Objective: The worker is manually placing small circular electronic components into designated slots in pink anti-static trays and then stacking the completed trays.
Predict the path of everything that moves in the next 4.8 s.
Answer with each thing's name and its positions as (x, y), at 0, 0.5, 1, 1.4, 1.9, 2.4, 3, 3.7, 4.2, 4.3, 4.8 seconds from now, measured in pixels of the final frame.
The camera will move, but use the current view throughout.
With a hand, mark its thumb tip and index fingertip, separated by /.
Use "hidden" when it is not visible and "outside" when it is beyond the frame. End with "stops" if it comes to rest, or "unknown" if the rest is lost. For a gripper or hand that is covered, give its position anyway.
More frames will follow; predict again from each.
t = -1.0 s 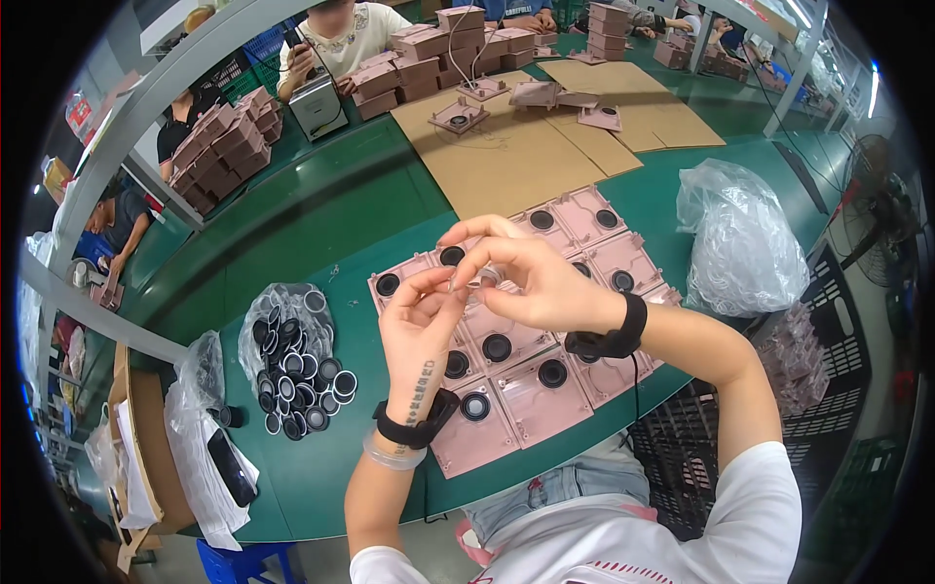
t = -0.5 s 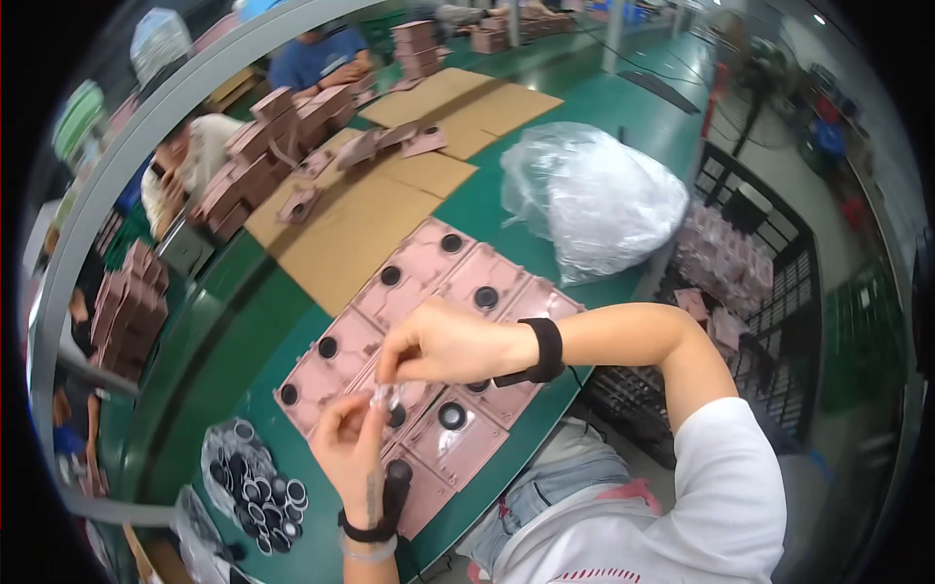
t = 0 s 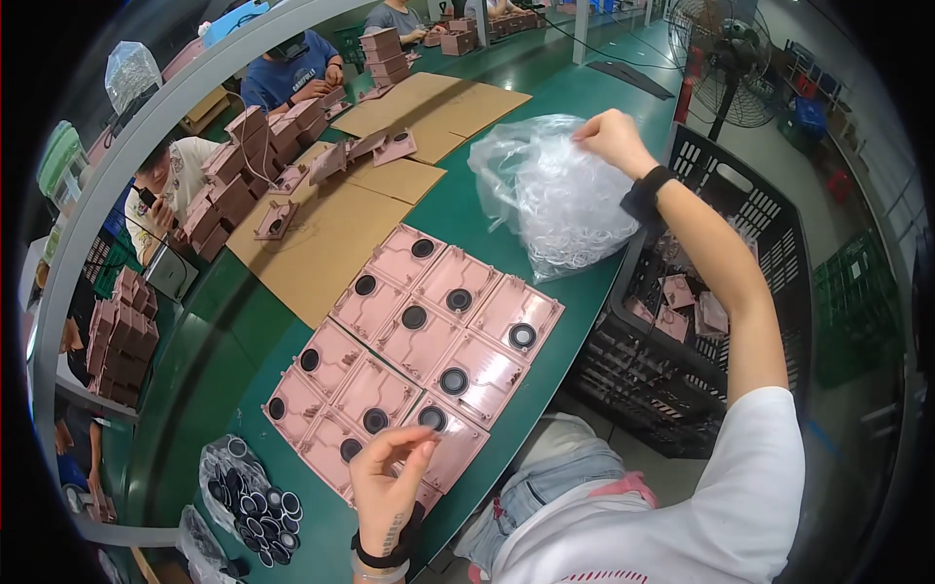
pink tray with black disc: (519, 317) (519, 317) (519, 316) (496, 336) (496, 364) (485, 370) (438, 427) (316, 110) hidden hidden hidden
pink tray with black disc: (476, 377) (476, 377) (476, 377) (476, 377) (476, 377) (461, 412) (415, 466) (327, 123) hidden hidden hidden
pink tray with black disc: (449, 439) (449, 439) (449, 439) (449, 439) (436, 442) (430, 450) (426, 482) (332, 132) hidden hidden hidden
pink tray with black disc: (456, 285) (456, 285) (456, 285) (456, 285) (456, 285) (456, 285) (456, 285) (456, 285) (458, 295) (456, 270) (422, 471)
left hand: (430, 447)/(425, 431) (449, 507)/(436, 487) (510, 469)/(458, 444) (508, 473)/(458, 445) (506, 475)/(458, 446) (495, 483)/(436, 464) (431, 504)/(394, 481) (353, 524)/(327, 524) (382, 505)/(343, 498) (380, 514)/(341, 506) (372, 527)/(353, 515)
right hand: (577, 142)/(569, 135) (593, 159)/(580, 152) (519, 299)/(523, 279) (498, 312)/(512, 314) (497, 342)/(511, 349) (493, 357)/(494, 360) (440, 404)/(443, 403) (375, 246)/(374, 244) (460, 271)/(469, 249) (460, 249)/(469, 235) (413, 459)/(424, 451)

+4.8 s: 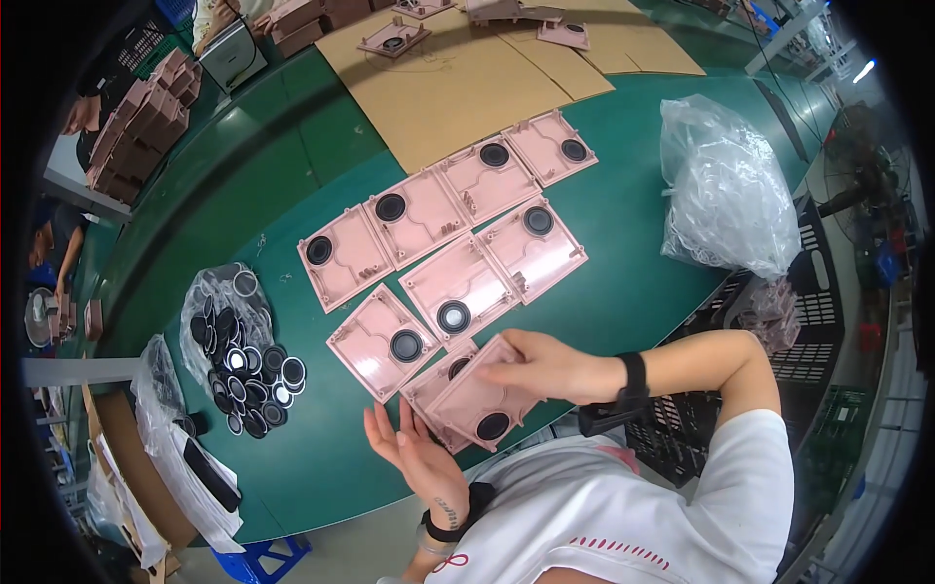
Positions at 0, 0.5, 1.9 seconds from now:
pink tray with black disc: (438, 394) (526, 243) hidden
pink tray with black disc: (489, 393) (588, 237) hidden
pink tray with black disc: (533, 248) (504, 253) hidden
left hand: (397, 435)/(369, 406) (454, 402)/(411, 365) (392, 386)/(355, 355)
right hand: (484, 376)/(486, 363) (592, 222)/(574, 213) (538, 140)/(554, 124)

